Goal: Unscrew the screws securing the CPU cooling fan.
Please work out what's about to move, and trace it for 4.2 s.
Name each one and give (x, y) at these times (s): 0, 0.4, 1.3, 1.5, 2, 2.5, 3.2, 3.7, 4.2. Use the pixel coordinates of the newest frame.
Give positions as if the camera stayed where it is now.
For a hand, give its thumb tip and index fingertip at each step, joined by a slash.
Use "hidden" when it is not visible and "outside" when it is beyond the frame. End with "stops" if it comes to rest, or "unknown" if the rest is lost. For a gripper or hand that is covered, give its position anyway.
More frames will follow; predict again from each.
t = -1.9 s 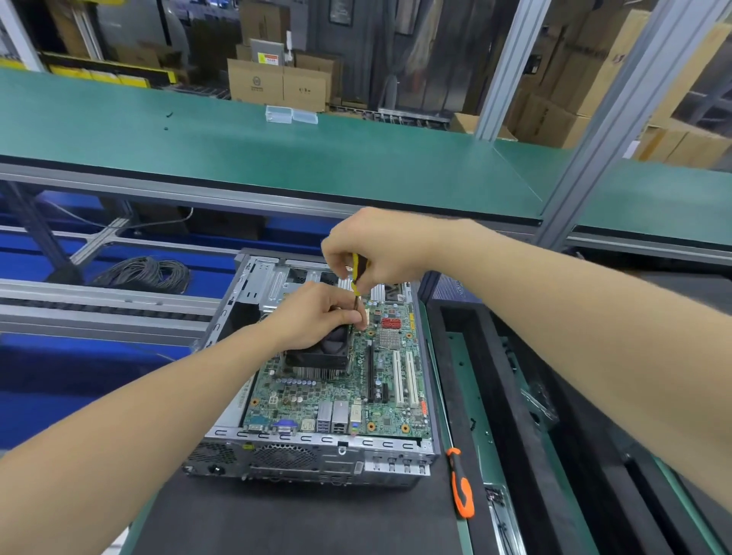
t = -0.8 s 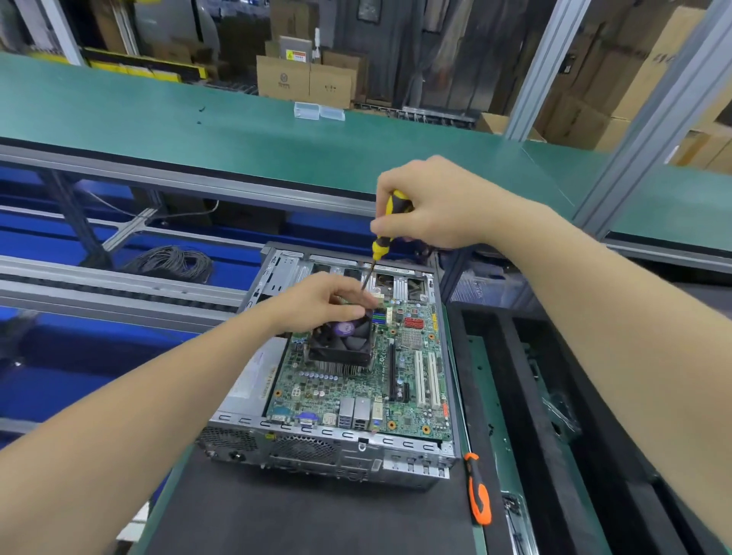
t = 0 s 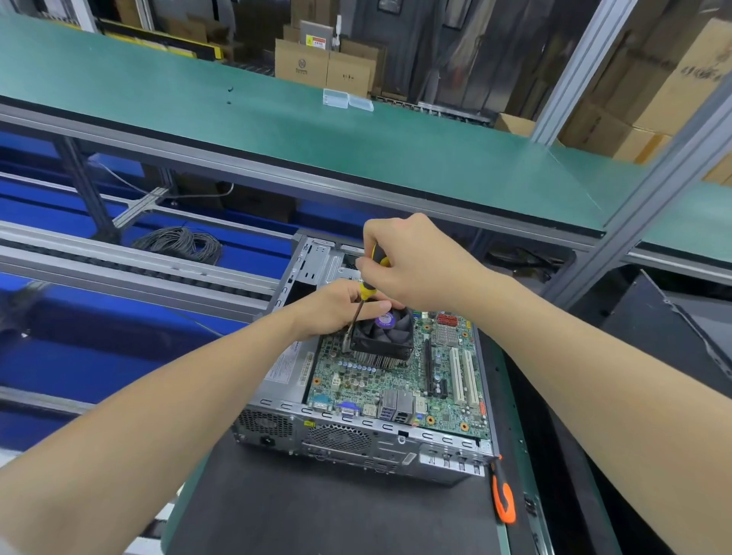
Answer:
yellow and black screwdriver: (366, 291) (362, 294) (357, 295) (358, 291) (349, 294) (358, 288) (350, 295) (357, 296) (368, 288)
left hand: (388, 304)/(400, 301) (388, 304)/(398, 296) (357, 310)/(374, 313) (362, 309)/(376, 312) (358, 315)/(364, 309) (352, 311)/(366, 315) (342, 317)/(352, 316) (362, 318)/(364, 308) (356, 319)/(354, 316)
right hand: (362, 256)/(378, 262) (353, 274)/(366, 270) (356, 293)/(348, 287) (333, 257)/(370, 244) (341, 274)/(351, 268) (343, 276)/(355, 260) (371, 257)/(356, 267) (327, 245)/(362, 251) (367, 290)/(372, 281)

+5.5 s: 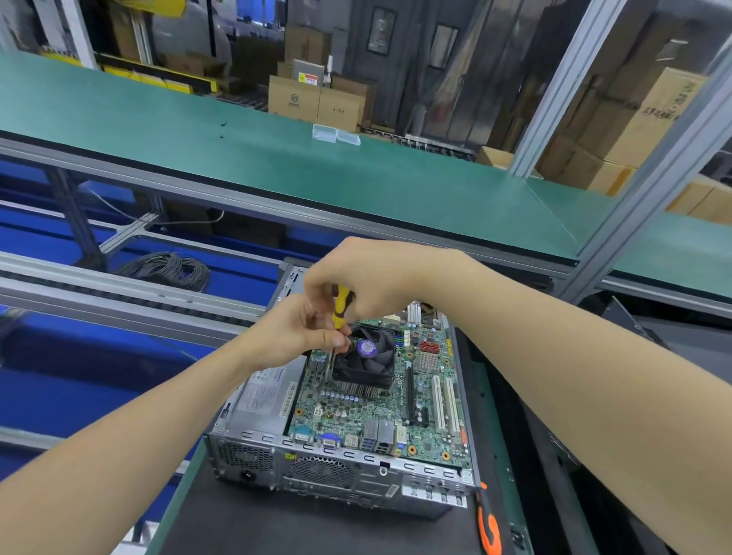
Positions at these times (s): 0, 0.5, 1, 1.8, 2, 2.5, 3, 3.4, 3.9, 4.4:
left hand: (340, 339)/(345, 330) (336, 336)/(344, 327) (345, 342)/(322, 336) (337, 336)/(346, 327) (345, 345)/(330, 336) (336, 332)/(350, 328) (334, 349)/(330, 345) (341, 352)/(325, 341) (335, 348)/(347, 336) (349, 344)/(329, 335)
right hand: (344, 313)/(330, 307) (304, 272)/(360, 293) (345, 304)/(344, 296) (322, 286)/(336, 289) (337, 307)/(333, 301) (321, 309)/(326, 295) (319, 302)/(330, 303) (326, 303)/(325, 297) (320, 301)/(335, 296) (335, 308)/(341, 298)

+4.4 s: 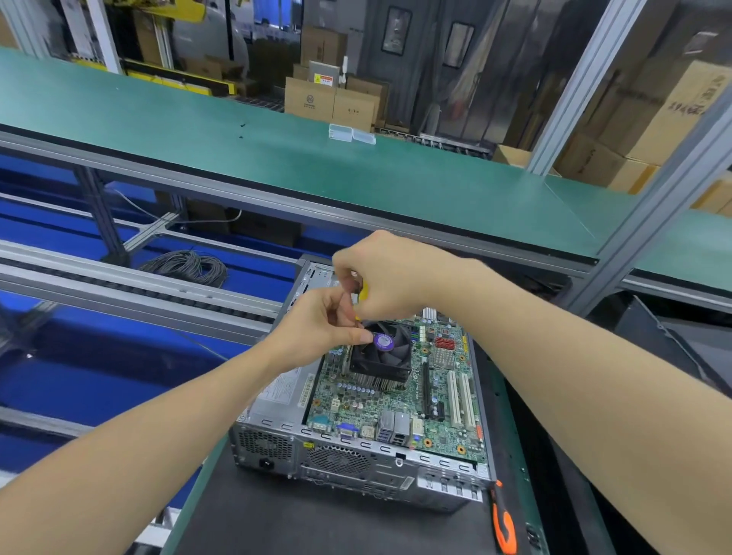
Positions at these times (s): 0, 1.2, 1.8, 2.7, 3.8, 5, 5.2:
yellow and black screwdriver: (358, 307) (386, 272) (367, 284) stops
left hand: (366, 337)/(347, 328) (359, 299)/(367, 281) (347, 330)/(347, 317) (342, 326)/(350, 318) (361, 298)/(377, 283) (361, 304)/(377, 302) (363, 312)/(365, 305)
right hand: (354, 301)/(359, 291) (372, 238)/(384, 246) (359, 245)/(374, 258) (349, 269)/(357, 272) (346, 238)/(378, 251) (349, 243)/(373, 247) (362, 265)/(364, 265)

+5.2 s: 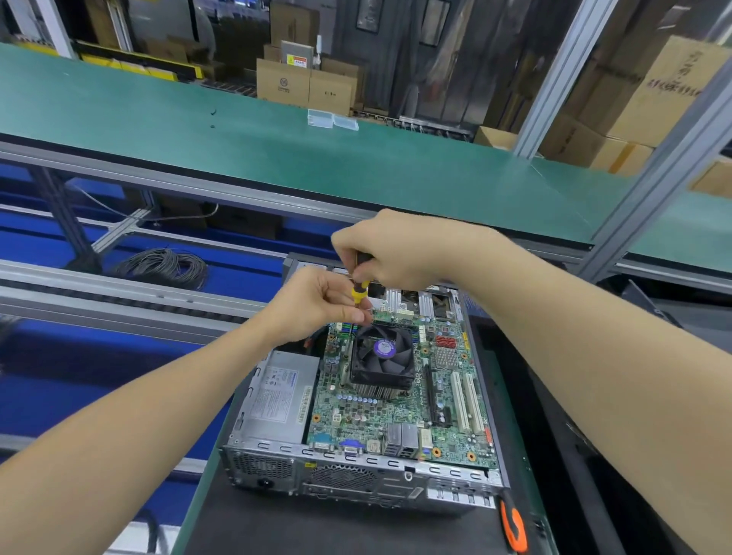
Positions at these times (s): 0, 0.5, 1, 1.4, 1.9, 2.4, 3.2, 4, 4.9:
left hand: (361, 318)/(363, 313) (368, 324)/(376, 307) (353, 308)/(363, 302) (368, 310)/(347, 299) (359, 296)/(378, 298) (375, 301)/(349, 291) (365, 305)/(364, 291) (354, 292)/(378, 286) (367, 289)/(384, 287)
right hand: (359, 270)/(362, 271) (345, 260)/(368, 266) (341, 245)/(369, 252) (375, 267)/(362, 275) (330, 239)/(366, 247) (376, 252)/(355, 280) (349, 250)/(364, 253) (331, 239)/(358, 242) (332, 239)/(379, 241)

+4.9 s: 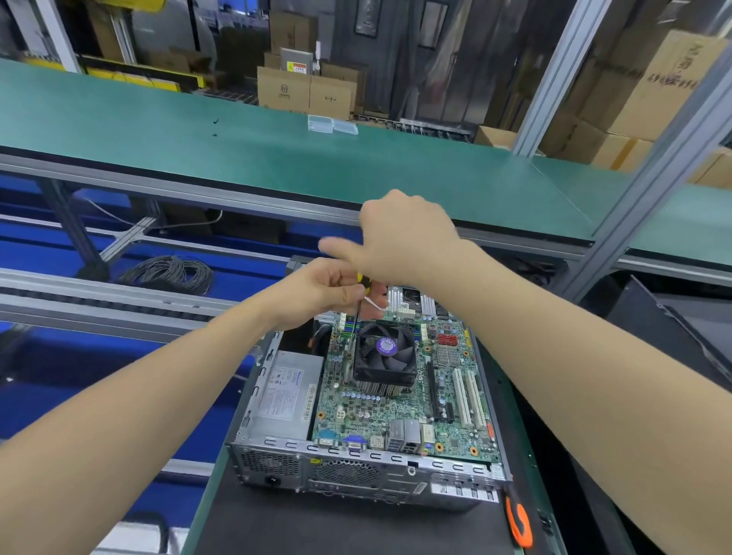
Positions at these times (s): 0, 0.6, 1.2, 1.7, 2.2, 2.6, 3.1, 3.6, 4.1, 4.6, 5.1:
yellow and black screwdriver: (363, 284) (356, 290) (356, 291) (360, 286) (448, 298) (448, 327) (449, 328) (446, 328) (443, 337) (434, 336) (447, 335)
left hand: (368, 289)/(384, 287) (376, 305)/(366, 288) (359, 291)/(382, 288) (373, 303)/(368, 285) (408, 313)/(423, 303) (411, 319)/(394, 337) (416, 319)/(394, 338) (413, 319)/(392, 339) (402, 323)/(393, 342) (407, 336)/(388, 340) (409, 320)/(392, 339)
right hand: (331, 241)/(377, 242) (365, 261)/(350, 278) (328, 246)/(368, 254) (358, 258)/(343, 266) (432, 253)/(448, 257) (444, 287)/(451, 288) (444, 286)/(451, 287) (440, 287)/(446, 288) (419, 300)/(458, 294) (432, 335)/(433, 335) (419, 304)/(463, 305)

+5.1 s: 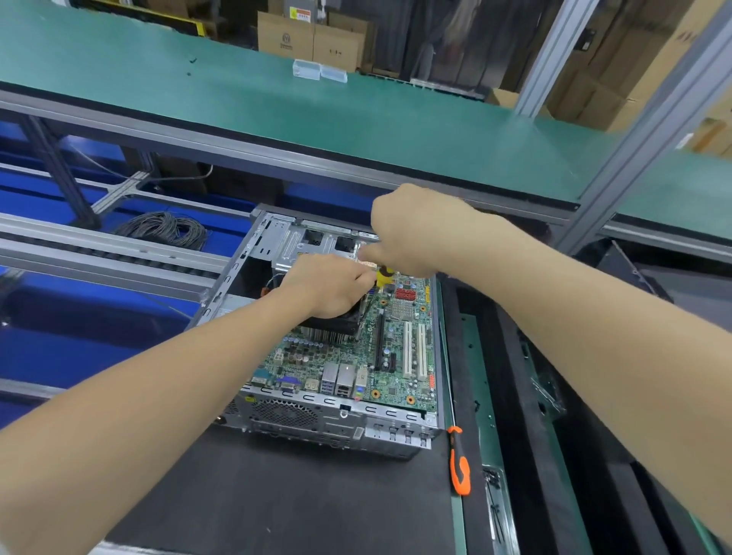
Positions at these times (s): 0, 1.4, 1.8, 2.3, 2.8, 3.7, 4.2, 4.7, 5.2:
left hand: (362, 269)/(342, 286) (366, 269)/(346, 286) (360, 273)/(344, 286) (348, 273)/(342, 286) (345, 274)/(344, 285) (348, 271)/(342, 282) (352, 272)/(344, 285) (356, 270)/(343, 285) (365, 270)/(344, 283)
right hand: (359, 246)/(400, 246) (369, 259)/(410, 246) (380, 276)/(385, 253) (356, 236)/(394, 234) (355, 262)/(388, 245) (365, 247)/(399, 244) (404, 256)/(391, 266) (367, 228)/(402, 235) (387, 264)/(373, 266)

